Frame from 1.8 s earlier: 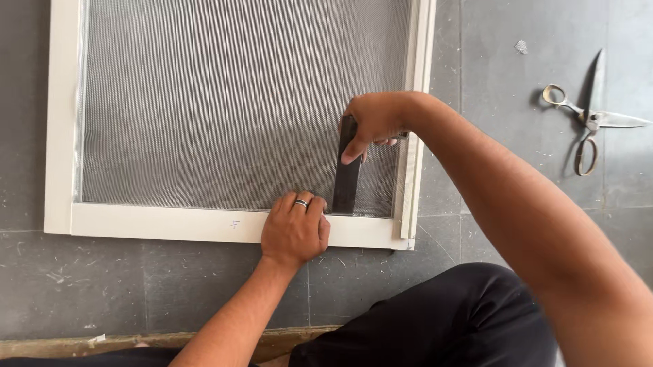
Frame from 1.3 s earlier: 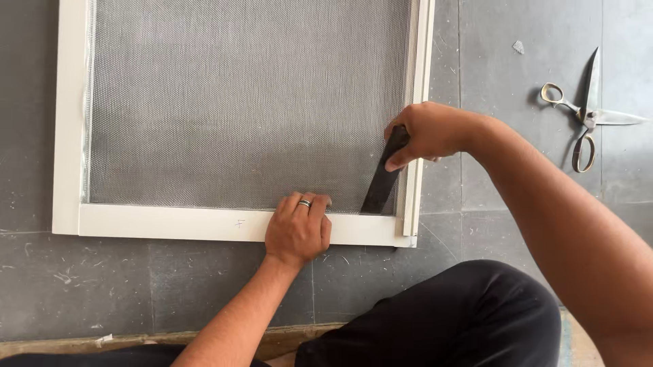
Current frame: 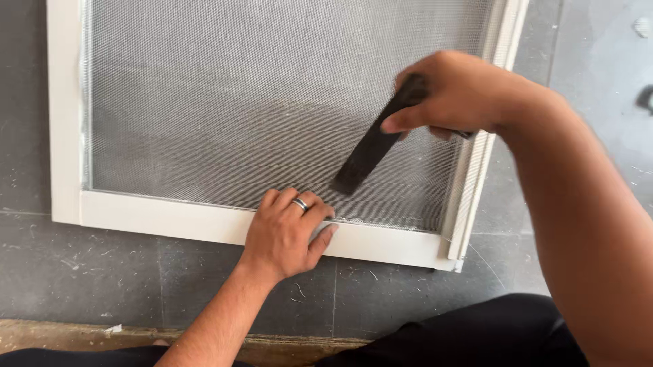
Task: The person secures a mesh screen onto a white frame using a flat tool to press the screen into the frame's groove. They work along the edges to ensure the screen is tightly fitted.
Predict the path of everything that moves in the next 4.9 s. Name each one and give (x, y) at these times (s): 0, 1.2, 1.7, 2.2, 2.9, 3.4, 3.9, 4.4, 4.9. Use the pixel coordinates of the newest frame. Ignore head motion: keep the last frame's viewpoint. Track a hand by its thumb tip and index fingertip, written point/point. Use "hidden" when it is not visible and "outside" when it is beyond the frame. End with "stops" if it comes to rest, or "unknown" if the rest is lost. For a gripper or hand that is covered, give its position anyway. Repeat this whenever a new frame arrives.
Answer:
dark metal try square: (380, 141) (521, 138) (573, 104) (560, 122) (595, 158) stops
left hand: (332, 226)/(326, 213) (353, 214)/(348, 207) (358, 211)/(354, 202) (370, 205)/(370, 194) (384, 187)/(381, 181) (392, 202)/(388, 181) (395, 205)/(395, 192) (416, 205)/(414, 197) (416, 203)/(408, 191)
right hand: (387, 126)/(402, 121) (534, 145)/(540, 140) (577, 117)/(577, 117) (560, 132)/(558, 141) (450, 209)/(448, 193) (456, 181)/(462, 174) (433, 221)/(437, 203) (435, 216)/(434, 207) (436, 211)/(442, 201)

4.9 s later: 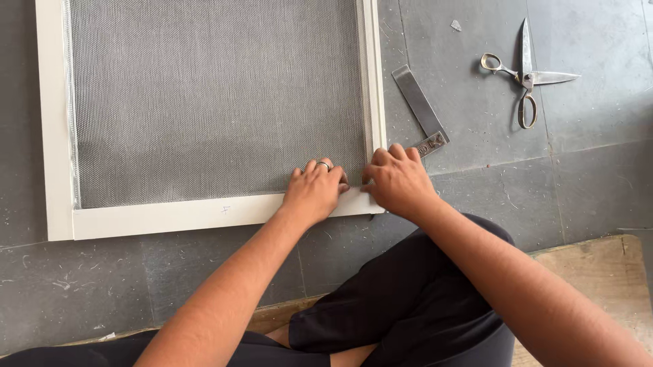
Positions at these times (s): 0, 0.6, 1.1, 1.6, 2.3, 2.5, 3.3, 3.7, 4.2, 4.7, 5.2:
dark metal try square: (421, 110) (421, 110) (449, 101) (392, 157) (361, 156) (359, 153) (356, 155) (353, 159) (354, 161) (313, 187) (294, 172)
left hand: (346, 187)/(338, 180) (356, 194)/(352, 181) (364, 186)/(357, 182) (349, 205)/(342, 196) (339, 208)/(333, 187) (339, 209)/(333, 188) (339, 207)/(332, 191) (332, 212)/(330, 194) (316, 170)/(310, 151) (306, 180)/(299, 158) (286, 216)/(279, 214)
right hand: (361, 189)/(366, 180) (411, 141)/(431, 132) (454, 126)/(459, 131) (399, 130)/(403, 121) (353, 141)/(356, 127) (350, 140)/(353, 125) (344, 143)/(346, 130) (345, 158)/(348, 143) (358, 144)/(362, 131) (315, 189)/(315, 165) (312, 159)/(321, 148)

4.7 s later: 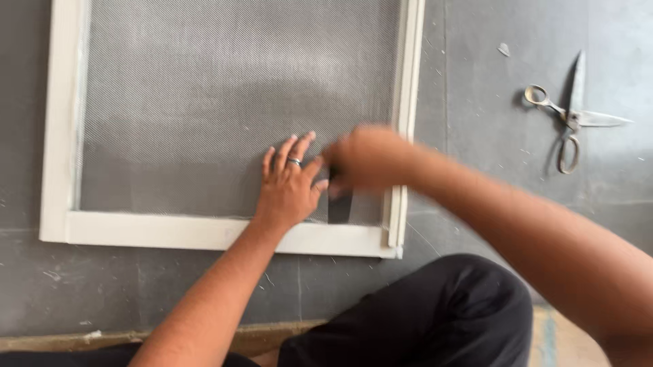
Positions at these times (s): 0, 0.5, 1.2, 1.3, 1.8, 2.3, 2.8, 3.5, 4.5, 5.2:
dark metal try square: (340, 201) (334, 177) (327, 192) (343, 186) (371, 196) (357, 176) (289, 196) (260, 165) (258, 149) (197, 162)
left hand: (326, 183)/(322, 160) (301, 217)/(295, 213) (298, 218)/(293, 218) (298, 217)/(294, 213) (297, 212)/(291, 210) (274, 198)/(270, 196) (263, 200)/(255, 203) (227, 186)/(224, 170) (163, 168)/(145, 153) (158, 179)/(117, 171)
right hand: (335, 195)/(338, 169) (335, 162)/(346, 152) (313, 189)/(315, 161) (328, 186)/(337, 171) (372, 193)/(376, 177) (359, 166)/(365, 157) (286, 179)/(290, 159) (258, 149)/(272, 142) (261, 136)/(274, 129) (180, 155)/(193, 138)

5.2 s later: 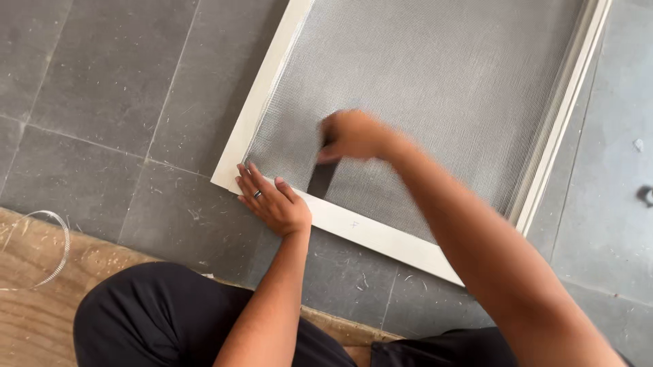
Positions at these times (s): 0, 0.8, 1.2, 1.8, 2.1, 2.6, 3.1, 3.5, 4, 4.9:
dark metal try square: (323, 171) (304, 153) (290, 154) (275, 151) (290, 158) (317, 171) (486, 230) (543, 203) (541, 197) (550, 201)
white frame with mesh screen: (413, 112) (413, 112) (413, 112) (413, 112) (413, 112) (413, 112) (413, 112) (413, 112) (450, 148) (462, 146)
left hand: (277, 179)/(248, 165) (271, 183)/(243, 166) (269, 188)/(241, 166) (226, 170)/(207, 159) (225, 169)/(208, 158) (225, 166)/(207, 154) (213, 163)/(192, 153) (402, 242)/(400, 202) (428, 273)/(432, 236) (423, 220)/(427, 204)
right hand: (313, 163)/(324, 150) (305, 133)/(312, 130) (290, 137)/(299, 133) (273, 138)/(282, 130) (268, 138)/(283, 129) (310, 166)/(317, 159) (499, 227)/(502, 226) (570, 214)/(572, 216) (557, 206)/(561, 211) (571, 211)/(575, 214)

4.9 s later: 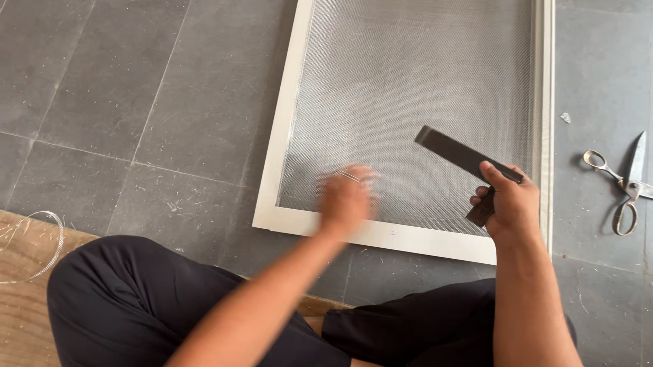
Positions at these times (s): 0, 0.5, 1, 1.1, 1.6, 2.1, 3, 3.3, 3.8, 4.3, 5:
dark metal try square: (467, 159) (326, 168) (313, 176) (304, 176) (279, 190) (283, 189) (318, 191) (318, 190) (322, 181) (350, 163) (334, 163)
left hand: (366, 188)/(368, 173) (288, 136)/(286, 108) (281, 134)/(284, 107) (281, 134)/(284, 106) (283, 133)/(287, 107) (283, 136)/(287, 109) (283, 133)/(288, 107) (284, 132)/(288, 106) (284, 130)/(287, 104) (264, 205)/(277, 180) (243, 205)/(271, 180)
right hand: (483, 165)/(489, 169) (338, 168)/(344, 171) (323, 174)/(329, 176) (304, 178)/(314, 179) (276, 193)/(287, 188) (283, 190)/(295, 183) (328, 193)/(336, 196) (330, 189)/(338, 190) (335, 185)/(342, 186) (361, 169)/(370, 171) (344, 167)/(350, 169)

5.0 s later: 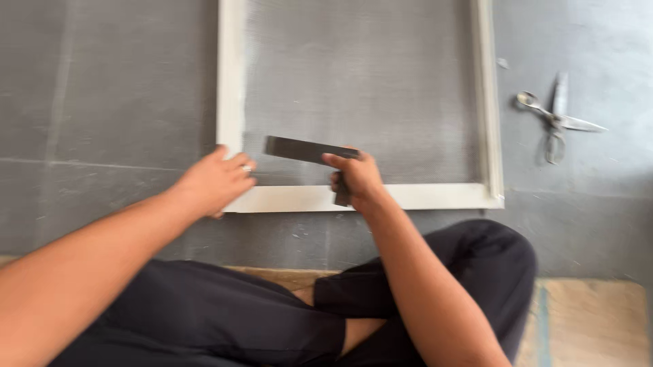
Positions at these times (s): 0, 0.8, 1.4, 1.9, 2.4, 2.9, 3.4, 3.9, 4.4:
dark metal try square: (312, 153) (328, 143) (325, 145) (285, 137) (279, 109) (261, 81) (271, 147) (336, 200) (382, 177)
white frame with mesh screen: (359, 98) (359, 98) (359, 98) (359, 98) (359, 98) (359, 98) (359, 98) (362, 26) outside
left hand: (215, 213)/(243, 180) (221, 199)/(244, 182) (225, 176)/(242, 133) (252, 95)/(245, 67) (239, 90)/(240, 65) (243, 92)/(233, 62) (240, 91)/(221, 60) (251, 93)/(220, 80) (246, 108)/(235, 121)
right hand: (325, 157)/(331, 156) (341, 149)/(348, 149) (341, 145)/(348, 149) (286, 134)/(294, 137) (292, 114)/(296, 114) (265, 76)/(279, 66) (272, 161)/(277, 161) (353, 205)/(355, 205) (405, 183)/(403, 185)

